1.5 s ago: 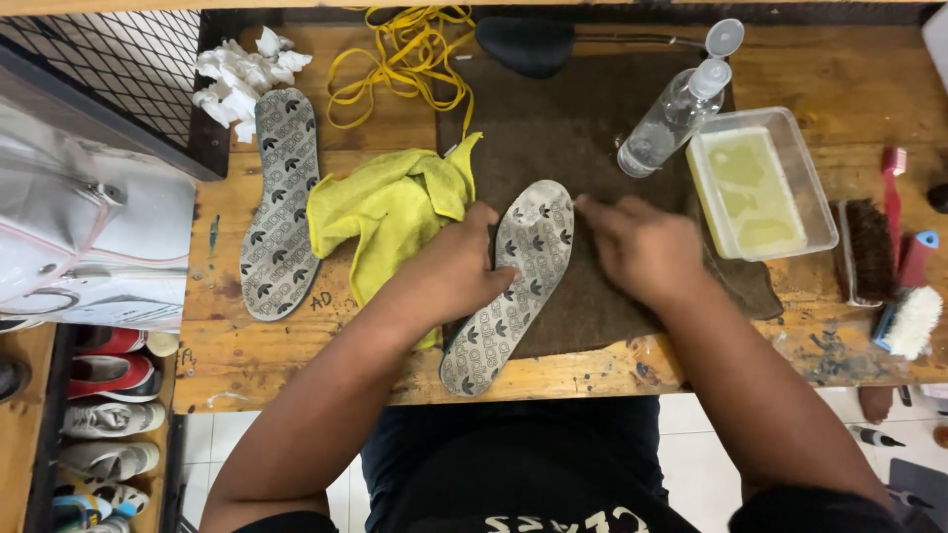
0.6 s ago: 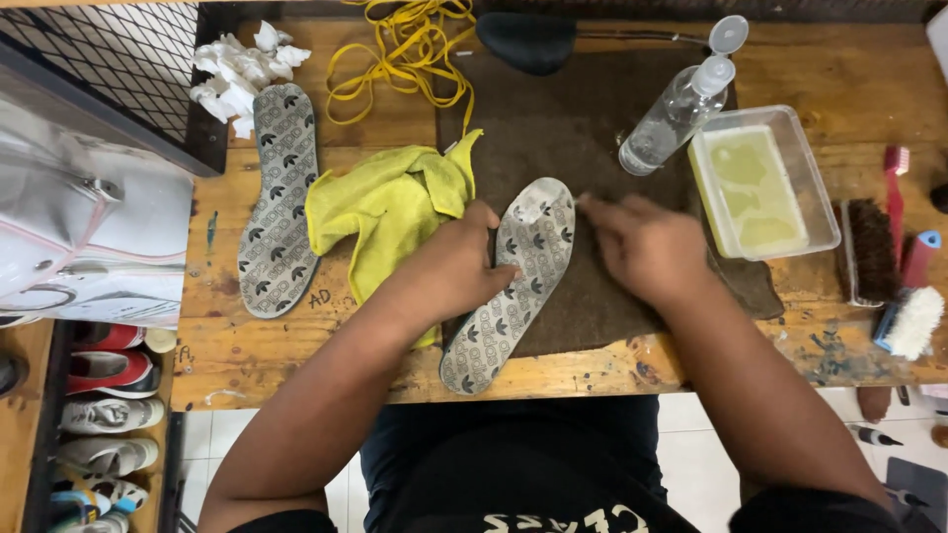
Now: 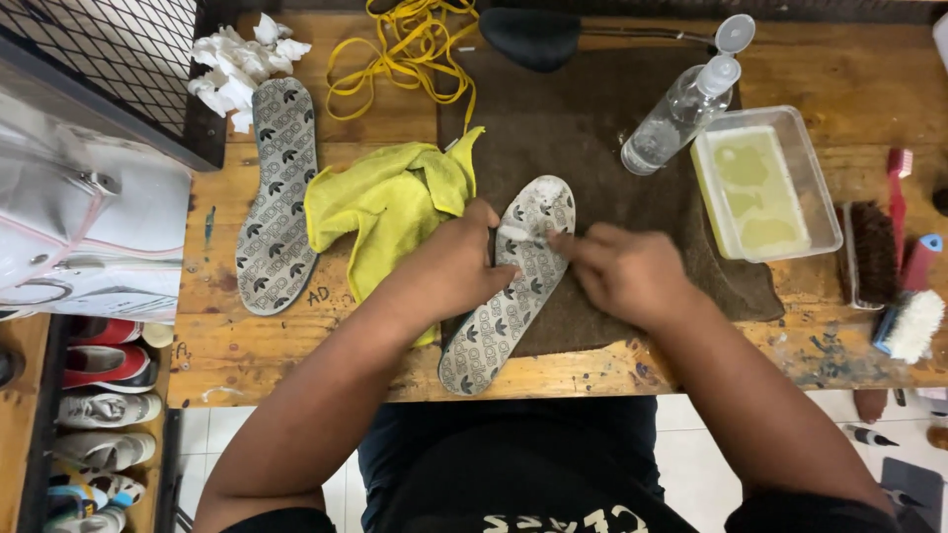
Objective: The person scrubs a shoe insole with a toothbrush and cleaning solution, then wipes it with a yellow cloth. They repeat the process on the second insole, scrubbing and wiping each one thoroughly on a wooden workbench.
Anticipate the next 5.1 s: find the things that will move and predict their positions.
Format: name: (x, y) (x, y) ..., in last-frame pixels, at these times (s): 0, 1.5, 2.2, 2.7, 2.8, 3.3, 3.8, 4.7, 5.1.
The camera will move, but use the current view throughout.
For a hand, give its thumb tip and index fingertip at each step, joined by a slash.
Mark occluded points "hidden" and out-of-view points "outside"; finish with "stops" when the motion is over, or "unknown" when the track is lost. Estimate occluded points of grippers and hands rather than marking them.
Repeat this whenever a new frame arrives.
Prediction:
clear toothbrush with white bristles: (564, 244) (583, 217) (566, 235) (577, 224) (585, 204) (566, 237) (577, 225) (583, 218) (565, 236)
right hand: (579, 261)/(556, 245) (596, 242)/(576, 217) (580, 254)/(560, 237) (590, 241)/(568, 225) (602, 232)/(581, 206) (576, 254)/(557, 238) (587, 245)/(572, 232) (596, 244)/(576, 220) (581, 258)/(556, 238)

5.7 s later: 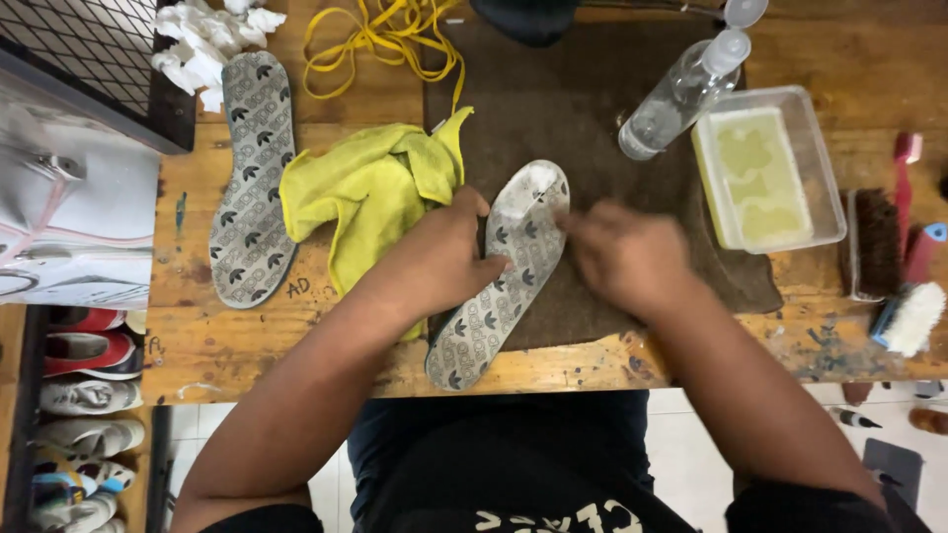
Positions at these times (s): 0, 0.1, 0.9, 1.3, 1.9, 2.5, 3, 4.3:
clear toothbrush with white bristles: (569, 221) (582, 193) (564, 223) (578, 204) (581, 194) (590, 186) (582, 209) (585, 187)
right hand: (577, 242)/(557, 223) (597, 225)/(579, 201) (574, 244)/(552, 223) (583, 230)/(559, 208) (594, 224)/(572, 194) (605, 206)/(584, 187) (587, 229)/(572, 211) (598, 218)/(579, 195)

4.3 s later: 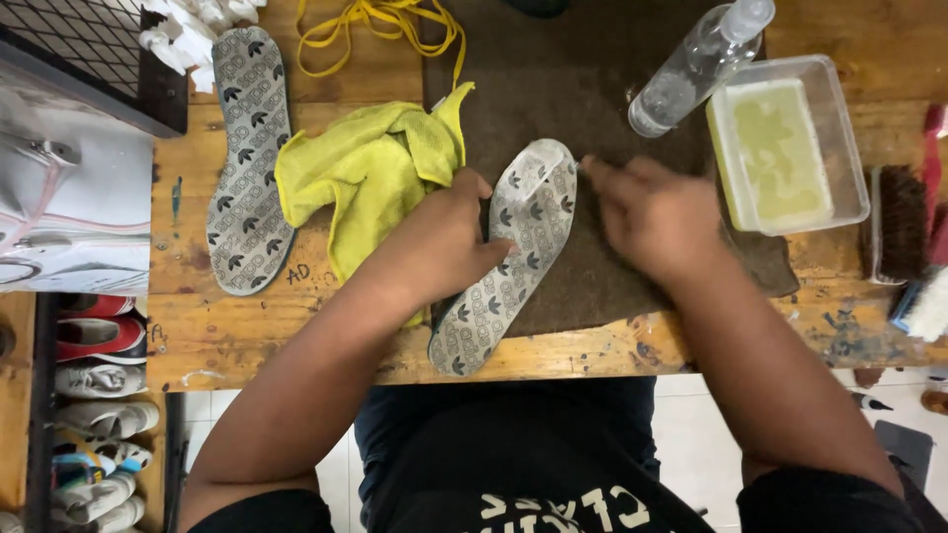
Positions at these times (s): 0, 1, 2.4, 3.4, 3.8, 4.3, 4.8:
clear toothbrush with white bristles: (591, 169) (567, 215) (585, 179) (555, 227) (576, 198) (554, 226) (566, 219)
right hand: (604, 201)/(585, 177) (579, 234)/(559, 220) (602, 204)/(576, 184) (571, 243)/(548, 231) (587, 220)/(567, 207) (573, 239)/(543, 225) (583, 234)/(554, 220)

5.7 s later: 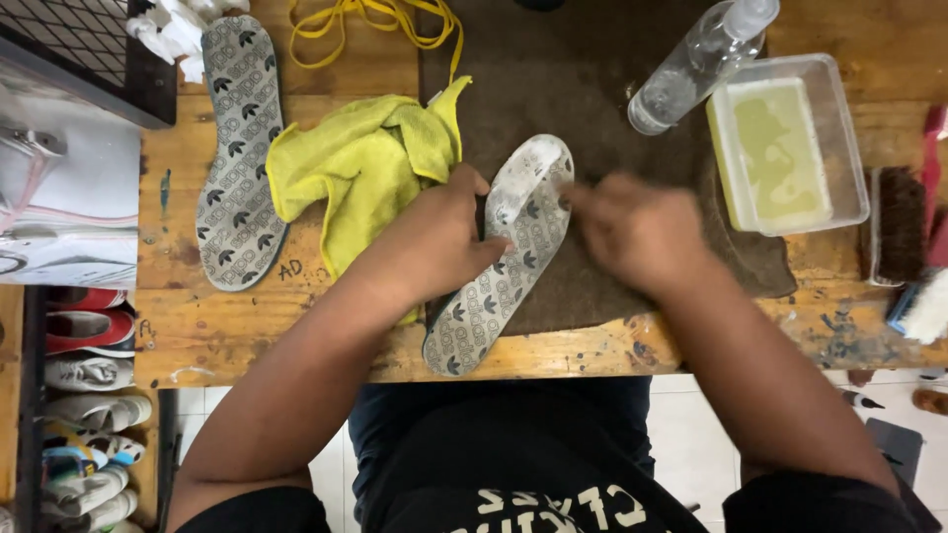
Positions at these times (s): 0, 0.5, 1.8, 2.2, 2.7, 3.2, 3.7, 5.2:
clear toothbrush with white bristles: (575, 194) (590, 165) (564, 203) (583, 191) (560, 214) (572, 207) (586, 183) (624, 160)
yellow cloth: (364, 164) (364, 164) (364, 164) (364, 164) (364, 164) (364, 164) (364, 164) (406, 206)
left hand: (503, 246)/(480, 196) (502, 245)/(481, 195) (503, 247)/(479, 197) (504, 248)/(483, 197) (504, 247)/(483, 196) (504, 251)/(481, 198) (504, 247)/(480, 196) (435, 153)/(401, 101)
right hand: (586, 215)/(563, 197) (606, 192)/(584, 169) (582, 223)/(551, 199) (591, 218)/(571, 195) (575, 230)/(552, 213) (579, 232)/(553, 209) (598, 208)/(582, 193) (606, 185)/(614, 158)

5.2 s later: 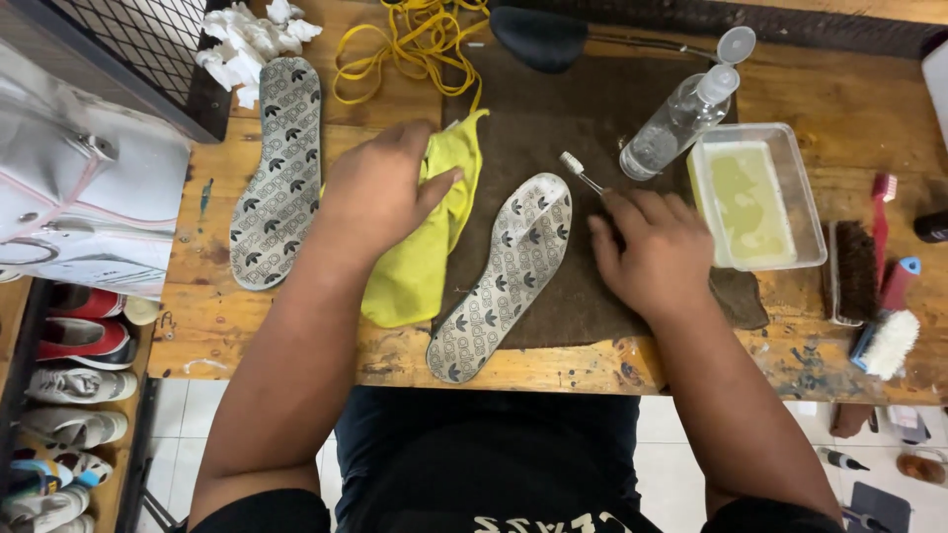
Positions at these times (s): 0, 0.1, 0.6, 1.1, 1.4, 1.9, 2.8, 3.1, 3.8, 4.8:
yellow cloth: (422, 225) (435, 216) (464, 231) (468, 241) (468, 231) (457, 221) (492, 213) (456, 191) (384, 219) (365, 218)
left hand: (451, 181)/(426, 136) (459, 170)/(431, 129) (500, 194)/(484, 144) (518, 221)/(498, 178) (518, 202)/(491, 171) (506, 186)/(485, 158) (543, 178)/(510, 139) (466, 146)/(475, 116) (423, 172)/(379, 144) (512, 246)/(473, 225)
right hand: (597, 220)/(605, 196) (573, 239)/(585, 215) (537, 249)/(552, 203) (534, 255)/(547, 205) (541, 254)/(543, 197) (543, 250)/(536, 216) (544, 256)/(540, 230) (541, 253)/(535, 226) (551, 242)/(551, 211) (614, 217)/(628, 202)

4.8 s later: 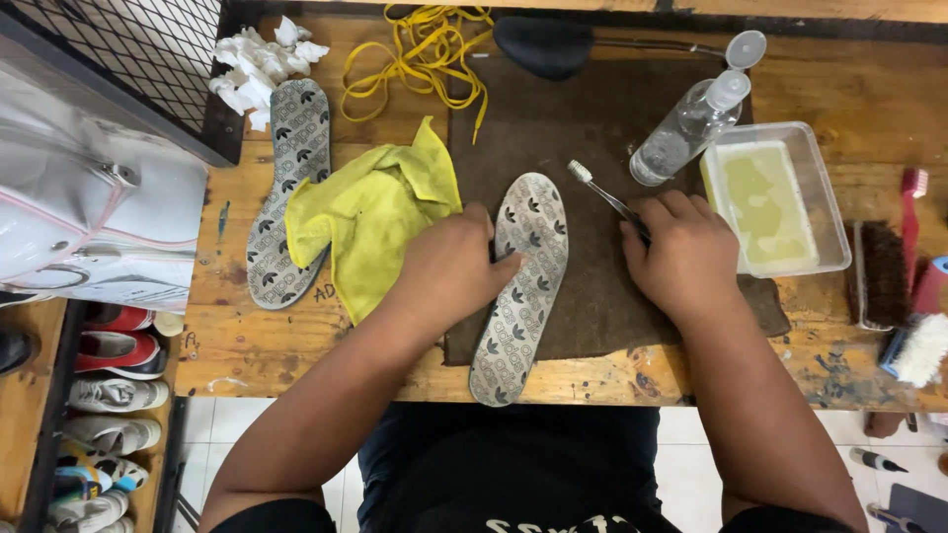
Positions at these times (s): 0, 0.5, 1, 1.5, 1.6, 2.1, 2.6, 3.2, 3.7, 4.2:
grey patterned insole: (523, 289) (530, 248) (508, 207) (378, 143) (366, 137) (371, 140) (383, 145) (388, 145) (394, 147) (399, 152)
left hand: (520, 261)/(481, 240) (507, 233)/(497, 210) (470, 206)/(448, 193) (340, 165)/(310, 185) (329, 159)/(301, 181) (338, 162)/(310, 180) (354, 166)/(321, 182) (361, 166)/(328, 184) (364, 168)/(332, 185) (370, 171)/(338, 185)

